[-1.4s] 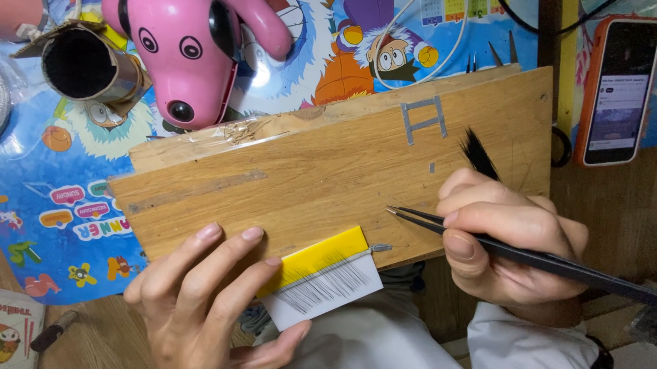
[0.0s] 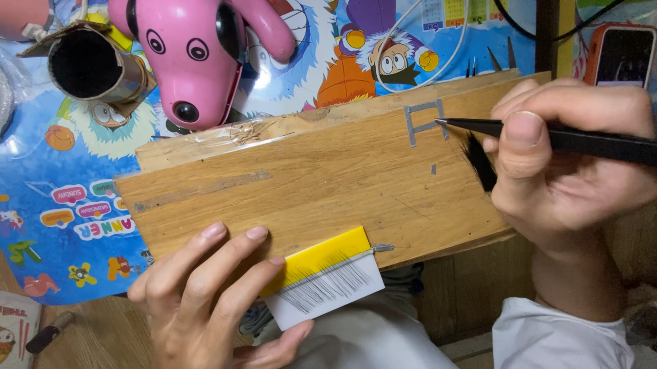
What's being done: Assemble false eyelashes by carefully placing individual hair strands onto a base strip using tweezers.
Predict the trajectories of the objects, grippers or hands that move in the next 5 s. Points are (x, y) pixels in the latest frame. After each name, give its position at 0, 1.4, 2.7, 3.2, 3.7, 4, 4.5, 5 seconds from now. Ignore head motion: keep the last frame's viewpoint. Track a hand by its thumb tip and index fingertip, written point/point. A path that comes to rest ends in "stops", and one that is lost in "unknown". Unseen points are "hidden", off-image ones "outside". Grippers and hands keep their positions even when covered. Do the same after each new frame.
black fine-tipped tweezers: (575, 140) (548, 203) (546, 215) (550, 203) (555, 237) (477, 322) (464, 304) (460, 304)
right hand: (517, 111)/(531, 112) (476, 153)/(494, 138) (485, 164)/(500, 150) (491, 154)/(500, 127) (514, 222)/(497, 215) (442, 315)/(437, 286) (419, 292)/(418, 266) (413, 290)/(414, 266)

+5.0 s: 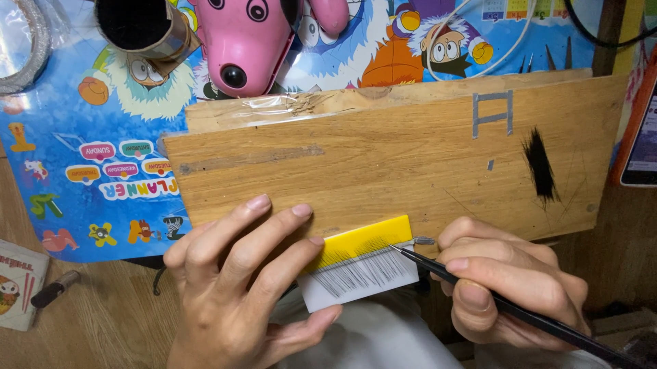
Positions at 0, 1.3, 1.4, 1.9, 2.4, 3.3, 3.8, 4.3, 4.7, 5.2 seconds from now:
left hand: (341, 306)/(318, 241) (372, 253)/(379, 249) (377, 248)/(383, 247) (371, 240)/(370, 251) (367, 241)/(366, 261) (366, 240)/(366, 259) (367, 241)/(364, 259) (366, 241)/(362, 259) (364, 240)/(361, 259) (361, 240)/(370, 246)
right hand: (467, 290)/(466, 265) (499, 317)/(480, 290) (501, 320)/(480, 293) (482, 318)/(472, 291) (474, 317)/(468, 294) (488, 316)/(476, 292) (482, 319)/(476, 294) (490, 316)/(480, 292) stops

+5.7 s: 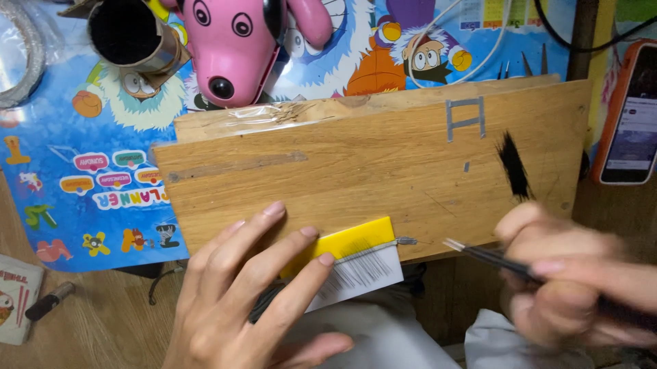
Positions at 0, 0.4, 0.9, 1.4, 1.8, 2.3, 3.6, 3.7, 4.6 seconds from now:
black fine-tipped tweezers: (580, 294) outside (640, 134) (637, 148) (639, 144) (641, 145) (520, 294) (518, 292) (512, 295)
left hand: (350, 342)/(328, 262) (345, 327)/(337, 273) (346, 322)/(342, 274) (339, 303)/(339, 276) (338, 307)/(340, 275) (338, 306)/(341, 274) (330, 301)/(340, 274) (326, 301)/(338, 274) (326, 293)/(337, 276)
right hand: (587, 313)/(540, 303) (639, 114)/(615, 123) (605, 102)/(591, 113) (610, 114)/(592, 124) (611, 109)/(593, 122) (618, 111)/(598, 124) (481, 277)/(462, 271) (477, 276)/(461, 270) (474, 282)/(456, 271)

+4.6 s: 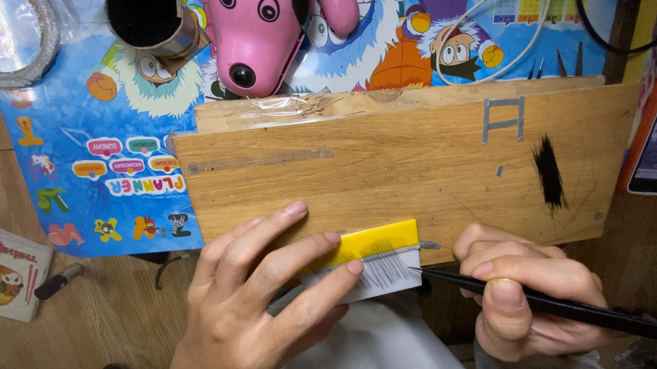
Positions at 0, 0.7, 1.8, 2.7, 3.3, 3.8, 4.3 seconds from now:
right hand: (503, 286)/(480, 272) (513, 299)/(499, 276) (511, 293)/(498, 274) (504, 291)/(484, 273) (502, 290)/(485, 272) stops

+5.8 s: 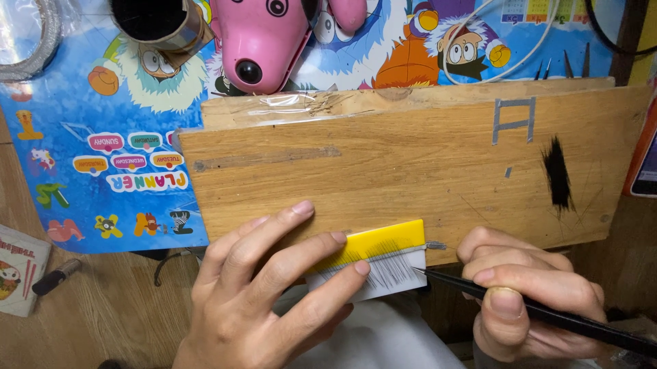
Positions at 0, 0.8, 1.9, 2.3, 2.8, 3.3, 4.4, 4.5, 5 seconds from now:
black fine-tipped tweezers: (539, 310) (539, 307) (542, 298) (543, 293) (543, 291) (543, 289) stops
right hand: (503, 294)/(495, 278) (503, 291)/(495, 273) (503, 275)/(489, 265) (504, 268)/(492, 268) (499, 262)/(486, 266) (497, 265)/(488, 274) (497, 259)/(487, 255) (496, 260)/(485, 260) (494, 258)/(483, 258)

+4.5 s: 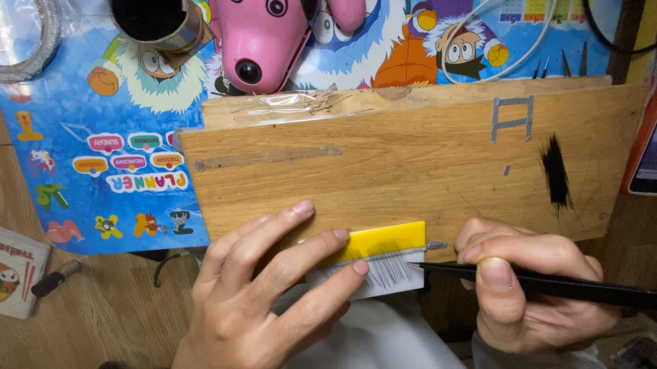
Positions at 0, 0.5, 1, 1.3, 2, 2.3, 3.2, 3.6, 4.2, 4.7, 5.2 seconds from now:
right hand: (495, 259)/(484, 259) (492, 257)/(481, 257) (491, 255)/(479, 254) (488, 253)/(475, 249) (489, 254)/(476, 253) (485, 256)/(473, 251) (504, 247)/(488, 246) (499, 249)/(487, 245) stops

